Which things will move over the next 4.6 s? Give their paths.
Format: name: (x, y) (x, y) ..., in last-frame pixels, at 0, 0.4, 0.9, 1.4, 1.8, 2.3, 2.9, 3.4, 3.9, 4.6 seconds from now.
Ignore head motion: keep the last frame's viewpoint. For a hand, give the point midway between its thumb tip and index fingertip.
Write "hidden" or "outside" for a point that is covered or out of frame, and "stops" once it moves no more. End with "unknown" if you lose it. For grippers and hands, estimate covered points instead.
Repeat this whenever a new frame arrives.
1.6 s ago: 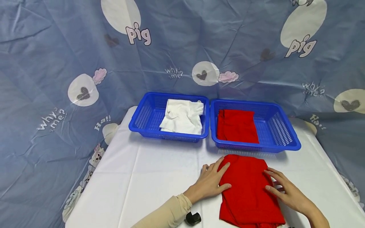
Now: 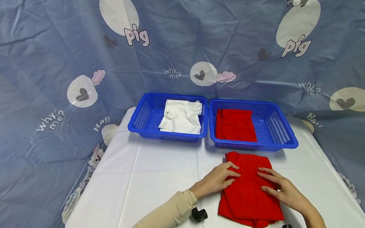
folded red garment: (250, 189) (251, 177) (252, 159) (246, 142) (244, 140) (243, 137) (244, 130) (242, 125) (240, 121) (237, 124)
left hand: (233, 177) (233, 167) (235, 152) (231, 136) (229, 132) (228, 128) (227, 122) (226, 116) (224, 115) (222, 122)
right hand: (255, 181) (259, 172) (263, 156) (255, 139) (251, 135) (249, 130) (247, 124) (245, 118) (242, 117) (239, 126)

